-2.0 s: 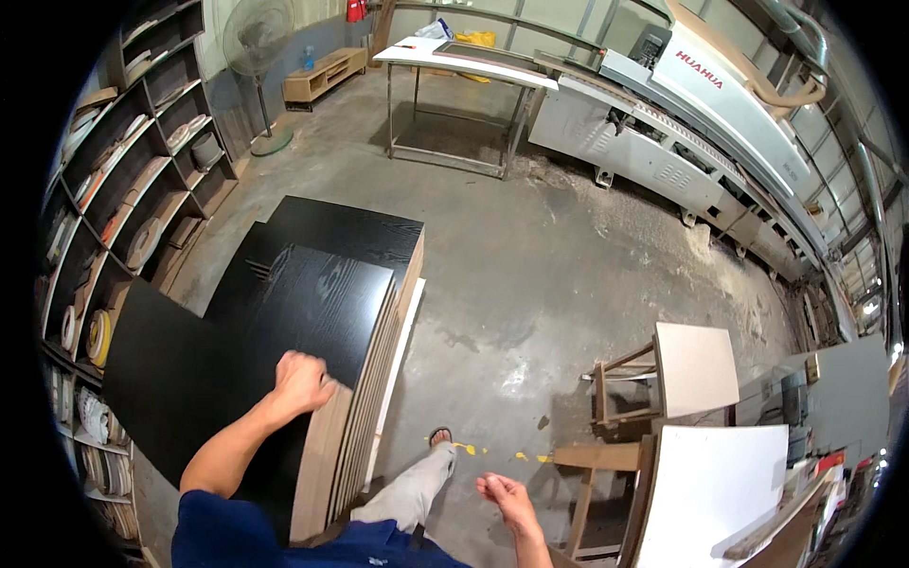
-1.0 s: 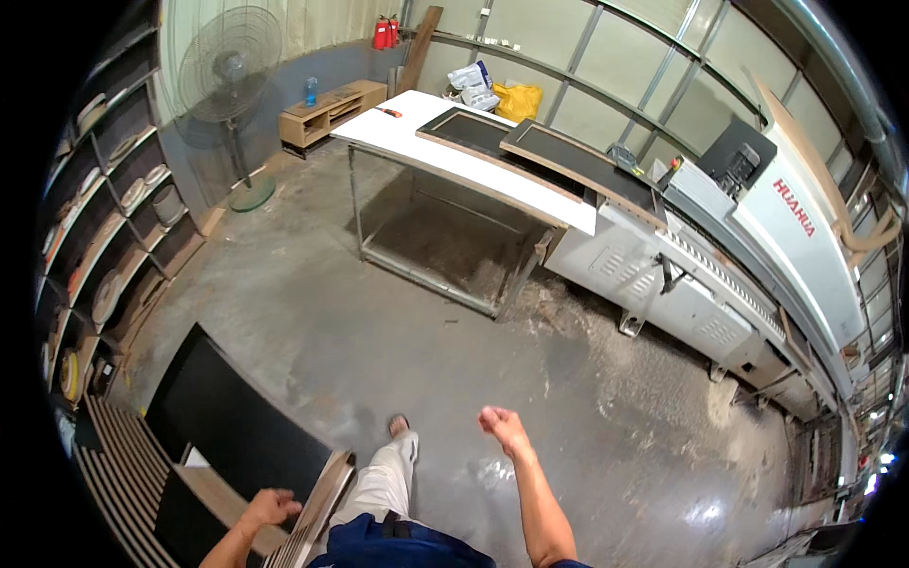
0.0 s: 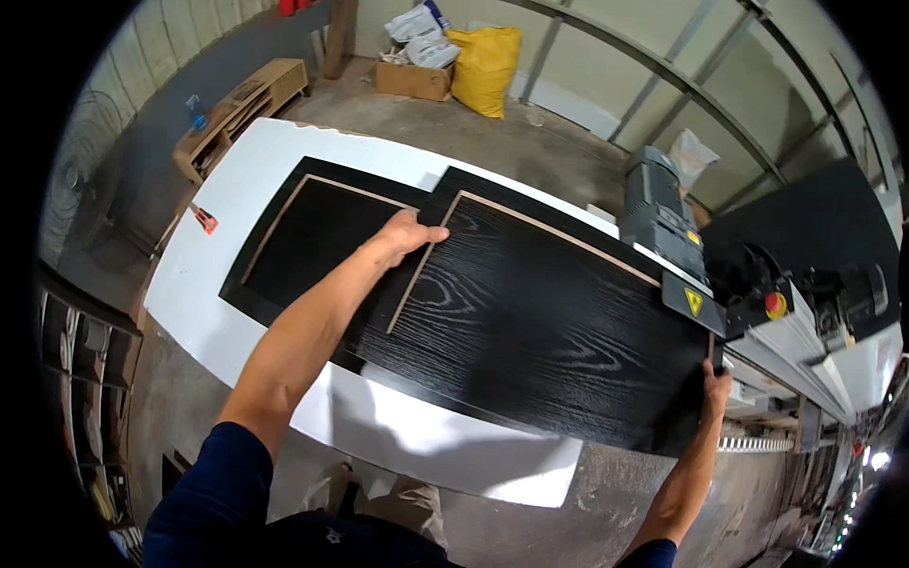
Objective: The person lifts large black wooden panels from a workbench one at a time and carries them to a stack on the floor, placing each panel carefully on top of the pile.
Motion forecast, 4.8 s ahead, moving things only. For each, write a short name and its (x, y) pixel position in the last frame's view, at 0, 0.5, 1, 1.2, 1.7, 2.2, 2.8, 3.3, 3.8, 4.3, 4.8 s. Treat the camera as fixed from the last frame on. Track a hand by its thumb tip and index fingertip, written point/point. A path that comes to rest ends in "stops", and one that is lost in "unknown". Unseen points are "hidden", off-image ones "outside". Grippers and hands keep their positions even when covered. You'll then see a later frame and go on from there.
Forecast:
black wood-grain panel: (533, 312) (389, 251) (384, 244) (380, 279) (396, 311) (409, 313) (388, 295) (351, 381) (337, 435) (222, 426) (280, 433)
black wood-grain panel: (324, 248) (324, 248) (324, 248) (324, 248) hidden hidden hidden hidden hidden (370, 298) (404, 310)
left hand: (445, 230)/(429, 226) (231, 159)/(243, 167) (239, 172)/(247, 157) (219, 217)/(227, 197) (241, 298)/(244, 254) (243, 294)/(239, 257) (250, 257)/(246, 243) (221, 327)/(231, 304) (252, 277)/(259, 270) (157, 244)/(174, 216) (160, 266)/(191, 234)
right hand: (704, 362)/(717, 368) (638, 358)/(653, 369) (672, 351)/(672, 332) (577, 410)/(603, 392) (543, 446)/(578, 425) (553, 429)/(580, 417) (582, 405)/(579, 411) (525, 527)/(527, 533) (540, 531)/(530, 535) (573, 527)/(606, 461) (589, 526)/(612, 466)

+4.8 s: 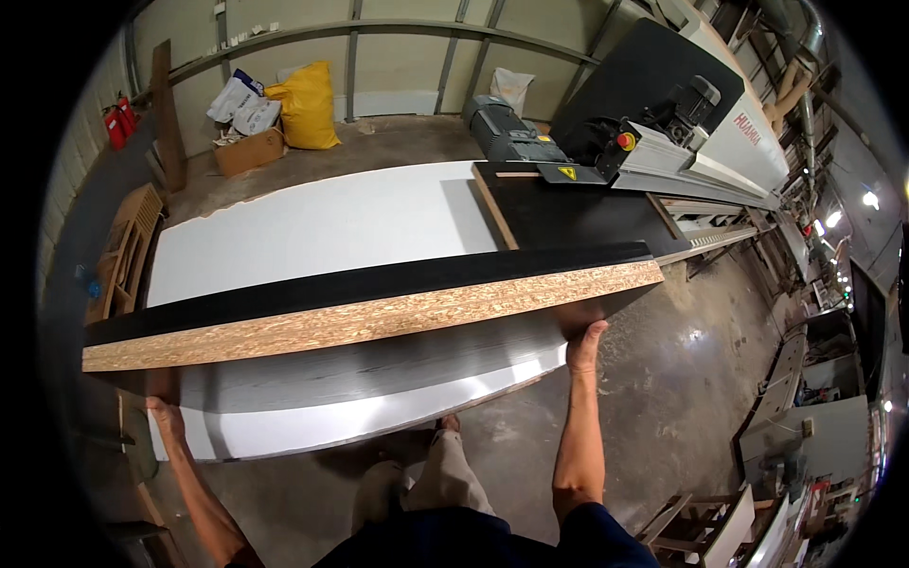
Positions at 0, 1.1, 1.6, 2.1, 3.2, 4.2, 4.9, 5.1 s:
black wood-grain panel: (381, 348) outside outside hidden hidden hidden hidden hidden
black wood-grain panel: (376, 281) outside hidden hidden hidden hidden hidden hidden
left hand: (146, 403)/(153, 363) outside outside unknown

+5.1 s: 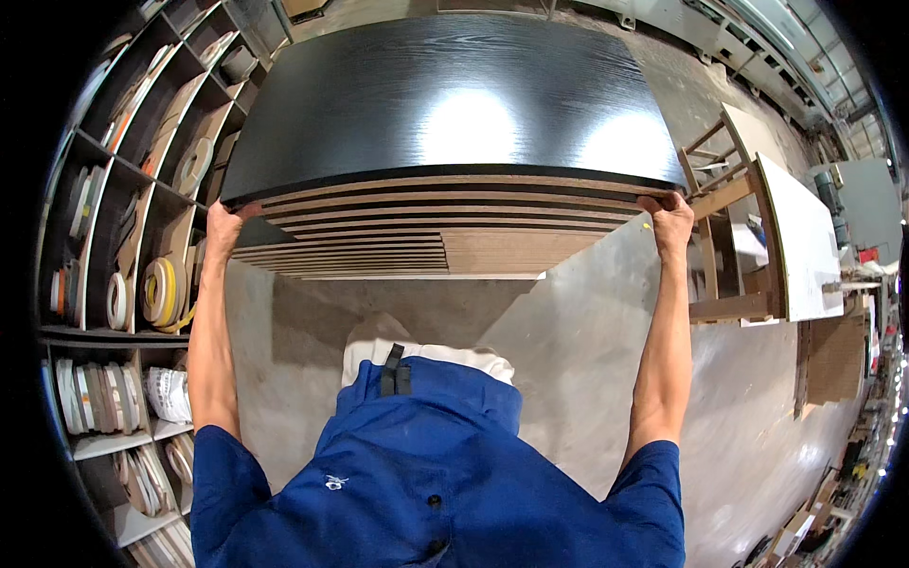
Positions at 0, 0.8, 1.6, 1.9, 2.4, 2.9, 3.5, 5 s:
black wood-grain panel: (454, 97) (471, 103) (477, 98) (456, 102) (415, 105) (399, 121) (426, 115) (511, 75)
black wood-grain panel: (454, 180) (460, 178) (458, 175) (451, 187) (425, 187) (428, 196) (442, 230) hidden
left hand: (255, 208)/(249, 196) (234, 190)/(238, 191) (229, 170)/(237, 171) (262, 212)/(262, 201) (265, 210)/(260, 201) (281, 211)/(277, 202) (216, 207)/(240, 200) (599, 79)/(582, 65)
right hand: (642, 198)/(650, 192) (656, 190)/(658, 180) (678, 179)/(661, 183) (647, 207)/(655, 201) (664, 205)/(663, 198) (667, 216)/(672, 204) (682, 203)/(665, 202) (673, 137)/(665, 139)

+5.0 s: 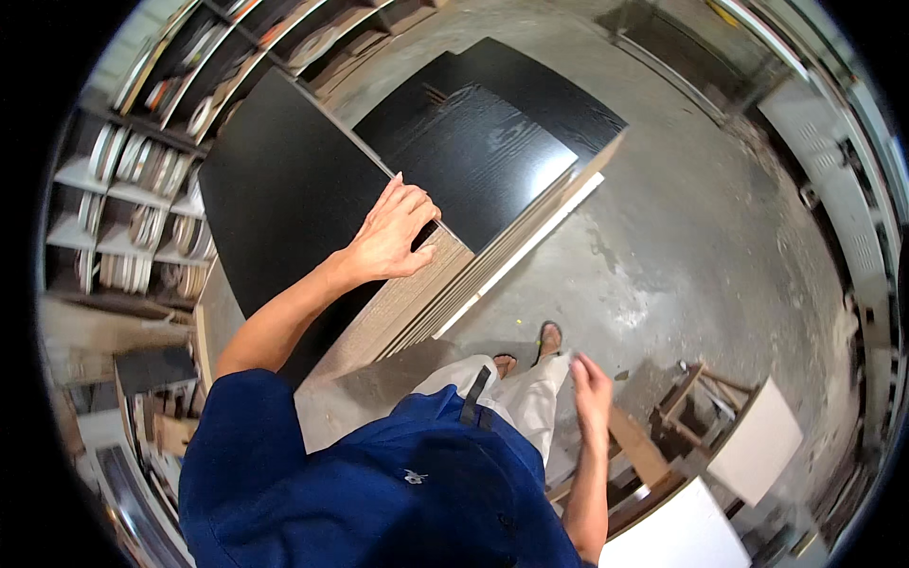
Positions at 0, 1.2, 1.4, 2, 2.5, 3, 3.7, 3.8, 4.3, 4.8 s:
black wood-grain panel: (291, 213) (336, 222) (338, 225) (238, 239) stops
black wood-grain panel: hidden hidden hidden hidden (797, 40) (797, 40) (780, 50) (785, 59) outside (733, 29)
left hand: (427, 248)/(432, 217) (296, 364)/(316, 364) (295, 363)/(314, 363) (331, 407)/(345, 399) (575, 204)/(578, 216) (666, 39)/(657, 45) (754, 3)/(741, 1) (759, 11)/(744, 8) outside outside
right hand: (577, 366)/(578, 357) (447, 209)/(466, 223) (443, 211)/(459, 226) (528, 232)/(530, 235) (725, 190)/(719, 201) (808, 121)/(804, 125) (844, 114)/(848, 126) (849, 123)/(854, 132) (808, 44)/(812, 49) (796, 93)/(801, 93)

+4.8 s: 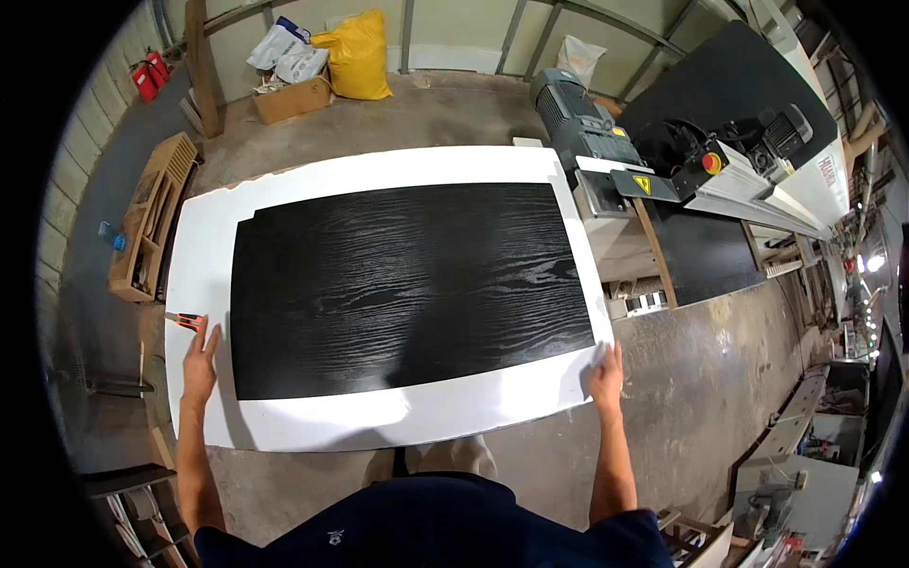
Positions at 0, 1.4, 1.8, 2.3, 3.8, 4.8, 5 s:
black wood-grain panel: (415, 288) (366, 388) (366, 370) (381, 357) outside outside outside
black wood-grain panel: (244, 226) (373, 267) (370, 286) (392, 270) outside hidden hidden
left hand: (212, 349)/(208, 328) (145, 370)/(153, 329) (147, 381)/(144, 339) (138, 376)/(146, 336) outside unknown
right hand: (599, 367)/(606, 344) (611, 436)/(605, 423) (612, 412)/(597, 386) (611, 406)/(602, 366) unknown

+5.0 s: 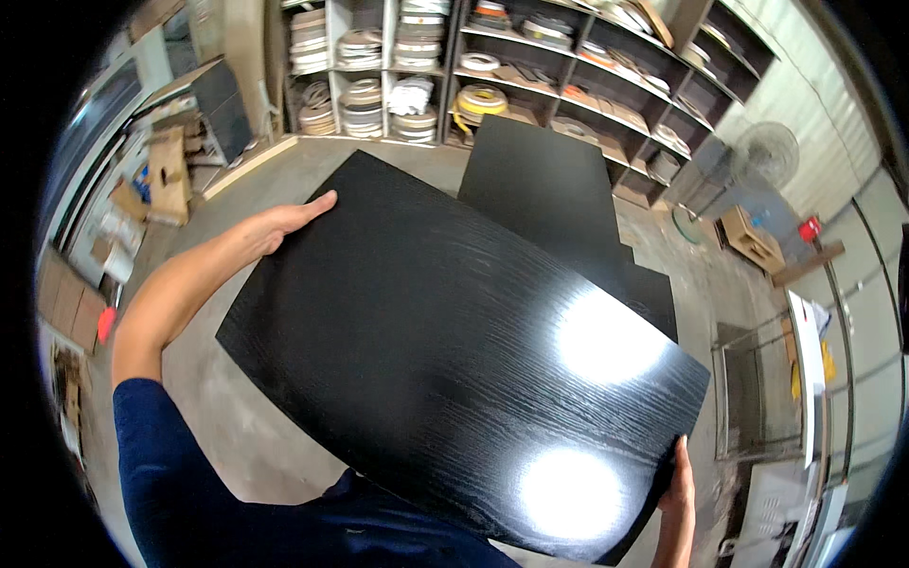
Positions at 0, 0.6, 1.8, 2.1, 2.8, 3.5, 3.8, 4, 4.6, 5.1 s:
black wood-grain panel: (462, 362) (494, 252) (512, 215) (532, 215) (541, 220) (549, 212) (546, 212) (539, 207) (537, 215) (540, 231)
black wood-grain panel: hidden hidden (445, 232) (477, 228) (490, 229) (494, 229) (494, 226) (482, 222) (475, 222) (473, 231)
left hand: (337, 193)/(336, 224) (501, 143)/(480, 161) (451, 132)/(470, 121) (488, 130)/(504, 127) (503, 135)/(509, 133) (499, 144)/(508, 139) (499, 142)/(505, 142) (498, 134)/(501, 135) (496, 124)/(498, 126) (498, 125)/(498, 129)
right hand: (684, 438)/(659, 435) (585, 492)/(572, 495) (439, 440)/(450, 449) (445, 421)/(455, 436) (455, 431)/(459, 442) (452, 453)/(461, 462) (432, 463)/(444, 468) (435, 450)/(445, 457) (431, 439)/(438, 445) (432, 438)/(433, 437)

